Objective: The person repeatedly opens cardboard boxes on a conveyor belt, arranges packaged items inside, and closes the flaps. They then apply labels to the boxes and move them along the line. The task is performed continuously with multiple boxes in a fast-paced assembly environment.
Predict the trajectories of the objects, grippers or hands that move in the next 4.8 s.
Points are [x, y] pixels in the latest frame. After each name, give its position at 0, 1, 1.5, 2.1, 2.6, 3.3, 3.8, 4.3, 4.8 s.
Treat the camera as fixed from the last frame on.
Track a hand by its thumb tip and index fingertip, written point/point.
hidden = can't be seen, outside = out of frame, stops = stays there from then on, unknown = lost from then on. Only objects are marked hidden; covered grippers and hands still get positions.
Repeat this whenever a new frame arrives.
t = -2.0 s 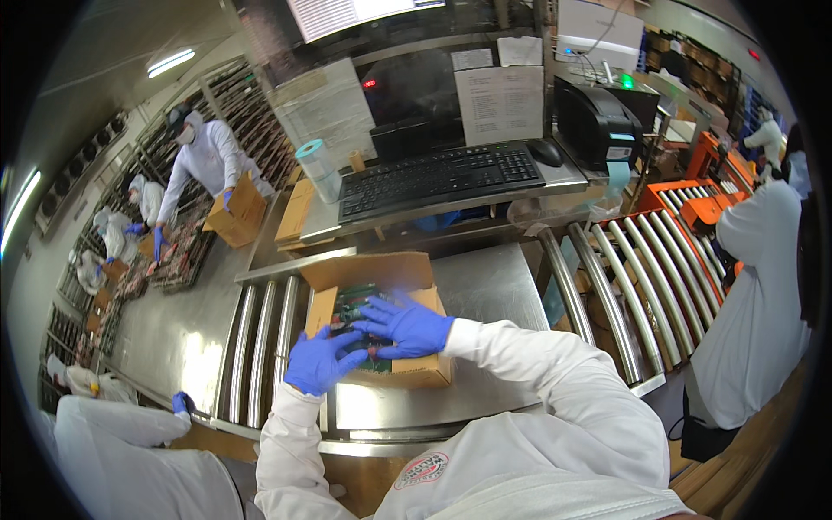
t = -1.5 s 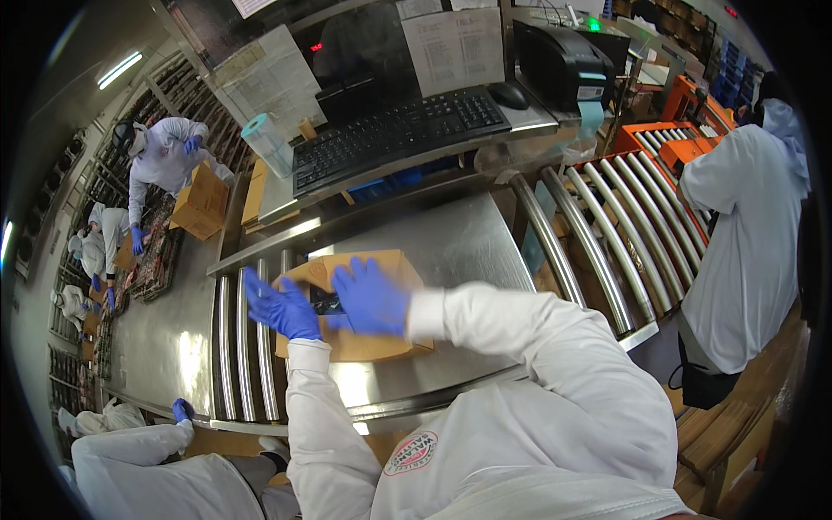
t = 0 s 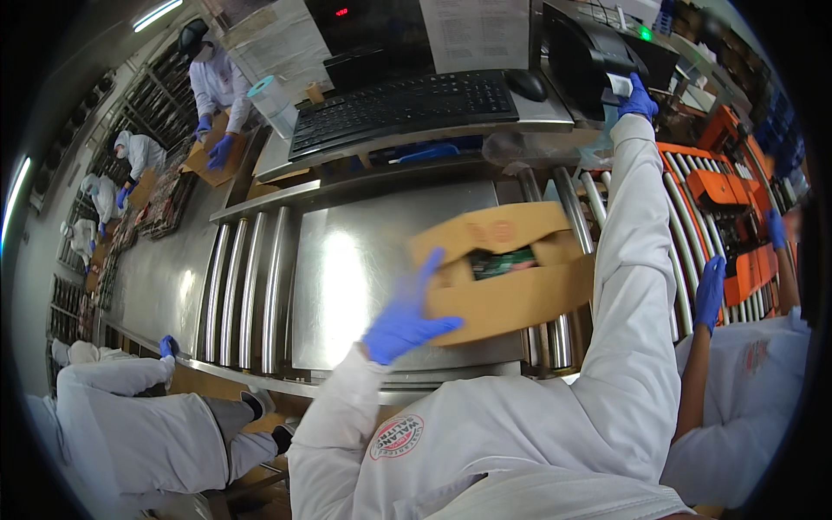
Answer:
cardboard box of packaged food: [501, 270] [577, 251] [577, 251] [577, 251] [577, 251] hidden hidden hidden hidden
white printed label: [619, 84] [573, 319] [603, 315] hidden hidden hidden hidden hidden hidden
left hand: [450, 316]/[422, 252] [552, 319]/[543, 224] [425, 292]/[363, 241] [403, 371]/[383, 336] [413, 370]/[416, 359] [421, 371]/[423, 364] [370, 350]/[358, 314] [373, 396]/[353, 368] [437, 433]/[419, 393]
right hand: [625, 78]/[642, 97] [583, 332]/[633, 269] [598, 314]/[597, 318] [617, 301]/[620, 285] [407, 327]/[400, 304] [363, 311]/[357, 289] [362, 356]/[353, 319] [377, 423]/[358, 369] [400, 434]/[377, 426]

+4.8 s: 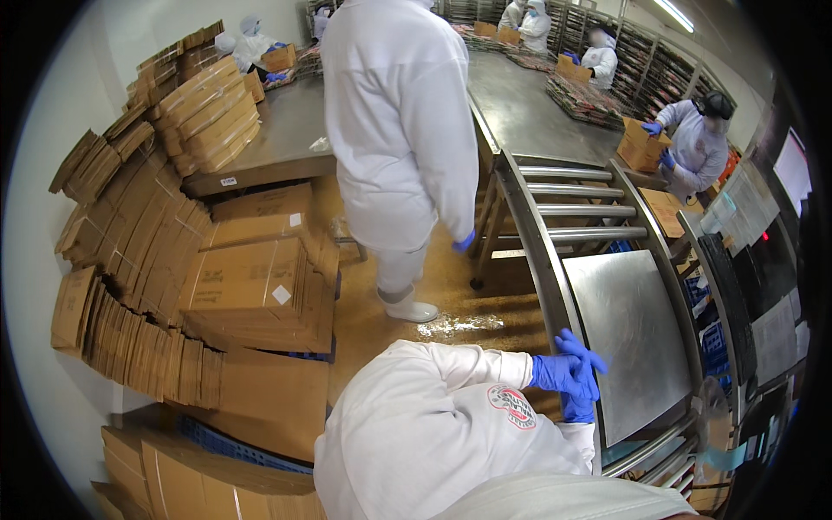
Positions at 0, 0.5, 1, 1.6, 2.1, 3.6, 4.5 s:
left hand: [578, 395]/[604, 374] [576, 418]/[594, 416] [593, 383]/[606, 380] [584, 373]/[582, 376] [578, 370]/[579, 376] [577, 302]/[579, 307] [615, 215]/[607, 190]
right hand: [583, 365]/[570, 344] [577, 388]/[567, 385] [612, 429]/[625, 427] [596, 434]/[600, 432] [594, 427]/[597, 427] [728, 390]/[745, 377] [724, 392]/[744, 377]

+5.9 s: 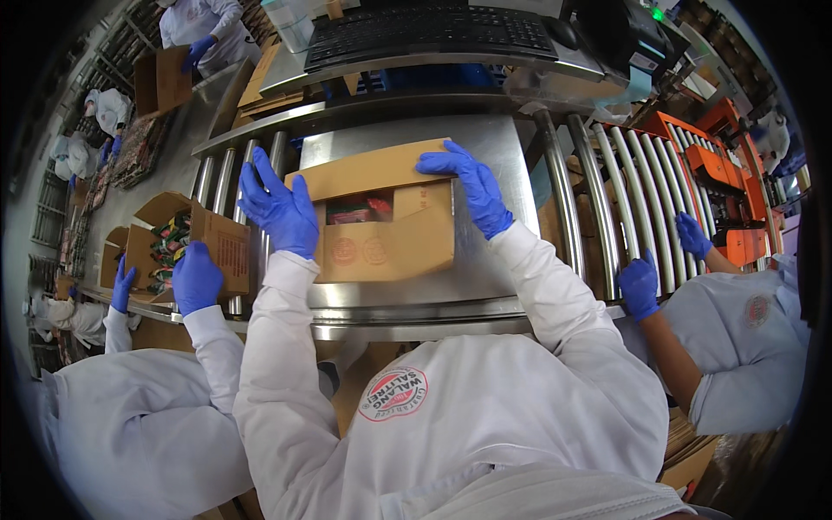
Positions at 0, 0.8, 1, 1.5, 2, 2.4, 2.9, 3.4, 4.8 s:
cardboard box of packaged food: [377, 214] [373, 210] [374, 207] [630, 209] [632, 208] [680, 212] stops
cardboard box of packaged food: [189, 247] [189, 247] [189, 247] [189, 247] [189, 247] [189, 247] [189, 247] [189, 247] [358, 180]
left hand: [307, 179]/[267, 150] [299, 194]/[272, 179] [291, 192]/[279, 176] [491, 192]/[486, 171] [416, 294]/[431, 294] [385, 299]/[390, 294] [385, 301]/[389, 296] [385, 303]/[391, 297] [260, 267]/[239, 246]
right hand: [451, 148]/[426, 156] [627, 109]/[619, 105] [627, 114]/[622, 116] [522, 190]/[525, 150] [647, 166]/[652, 149] [552, 141]/[549, 130] [439, 37]/[443, 17] [428, 28]/[438, 2] [446, 131]/[416, 131]

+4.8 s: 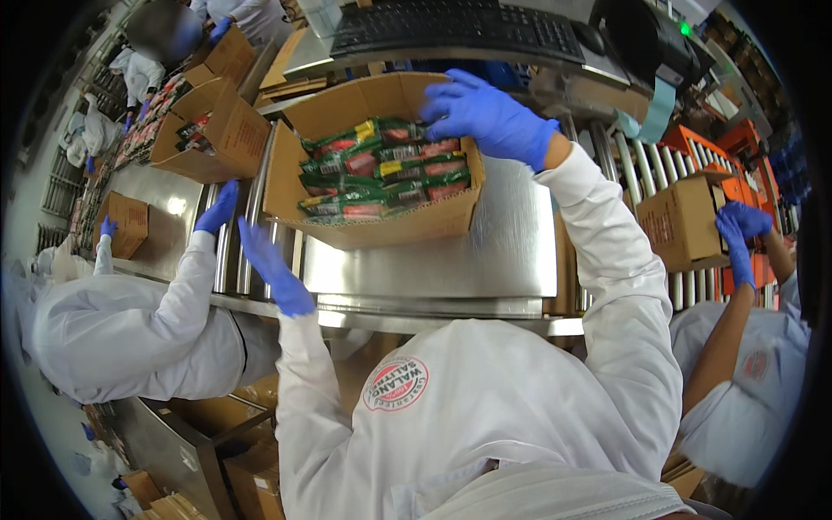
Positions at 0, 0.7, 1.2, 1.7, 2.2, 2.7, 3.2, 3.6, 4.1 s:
cardboard box of packaged food: [374, 162] [429, 174] [422, 191] [425, 186] [426, 183] [433, 178] stops
white printed label: hidden hidden hidden [675, 59] [675, 59] [675, 59] [707, 85] [493, 307] [416, 278]
light blue label backing strip: [659, 109] [658, 111] [657, 85] [658, 90] stops
left hand: [268, 243]/[249, 222] [289, 232]/[316, 207] [278, 250]/[303, 223] [276, 251]/[300, 222] [286, 264]/[292, 240] [362, 296]/[373, 290] [374, 284]/[389, 290] [468, 317]/[455, 266] [407, 287]/[404, 270]
right hand: [467, 122]/[437, 119] [666, 93]/[667, 82] [669, 88]/[656, 77] [653, 94]/[651, 92] [662, 83]/[663, 86] [688, 92]/[696, 94] [707, 94]/[708, 98] [503, 325]/[498, 293] [609, 235]/[619, 215]

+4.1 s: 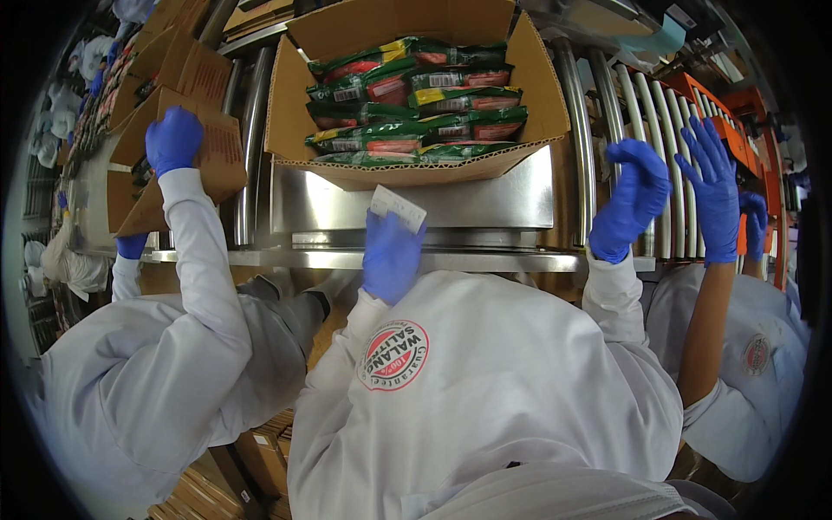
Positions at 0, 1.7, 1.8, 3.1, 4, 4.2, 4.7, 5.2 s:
cardboard box of packaged food: [175, 162] [175, 162] [175, 162] [175, 162] [175, 162] [356, 89] [371, 94] [372, 110]
left hand: [388, 218]/[384, 200] [415, 224]/[416, 215] [417, 227]/[417, 219] [423, 225]/[422, 218] [245, 131]/[226, 118] [321, 169]/[280, 101] [365, 80]/[308, 22] [291, 88]/[294, 66]
right hand: [625, 164]/[637, 142] [558, 53]/[569, 30] [535, 44]/[556, 15] outside outside [455, 30]/[422, 2] [347, 28]/[359, 3] outside

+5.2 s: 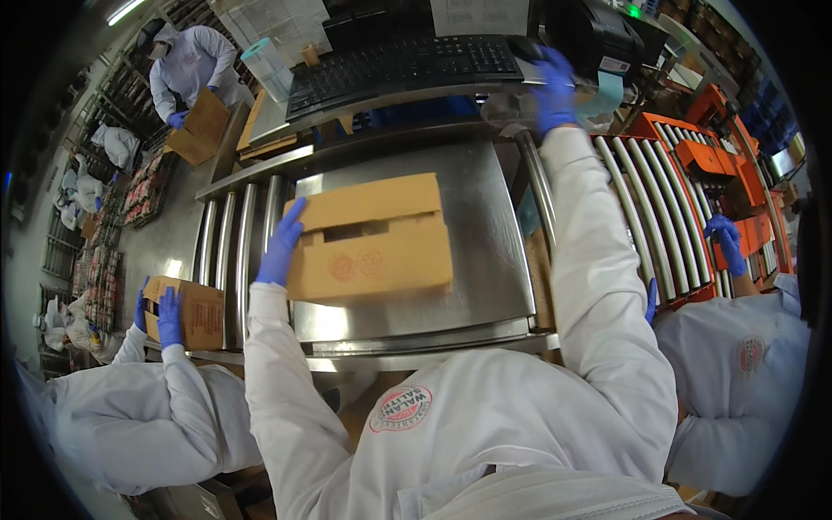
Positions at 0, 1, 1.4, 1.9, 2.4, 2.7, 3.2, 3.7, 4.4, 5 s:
cardboard box of packaged food: [369, 239] [632, 213] [648, 224] stops
cardboard box of packaged food: [186, 313] [186, 313] [186, 313] [186, 313] [186, 313] [186, 313] [186, 313] [186, 313] [186, 313] [384, 202]
light blue label backing strip: [607, 92] [609, 92] [590, 91] [616, 90] [623, 90] [614, 97] stops
left hand: [303, 225]/[304, 203] [594, 255]/[595, 202] [429, 321]/[435, 304] [392, 341]/[395, 331] [398, 340]/[400, 330] [399, 342]/[401, 331] [402, 342]/[403, 328] [397, 344]/[400, 332] [390, 339]/[390, 324] [391, 281]/[368, 224]
right hand: [516, 76]/[517, 55] [622, 96]/[616, 97] [576, 84]/[591, 86] [610, 89]/[607, 93] [606, 97]/[606, 94] [551, 88]/[550, 73] [531, 92]/[521, 57] [521, 92]/[513, 57] [519, 91]/[514, 63] [395, 241]/[366, 218]

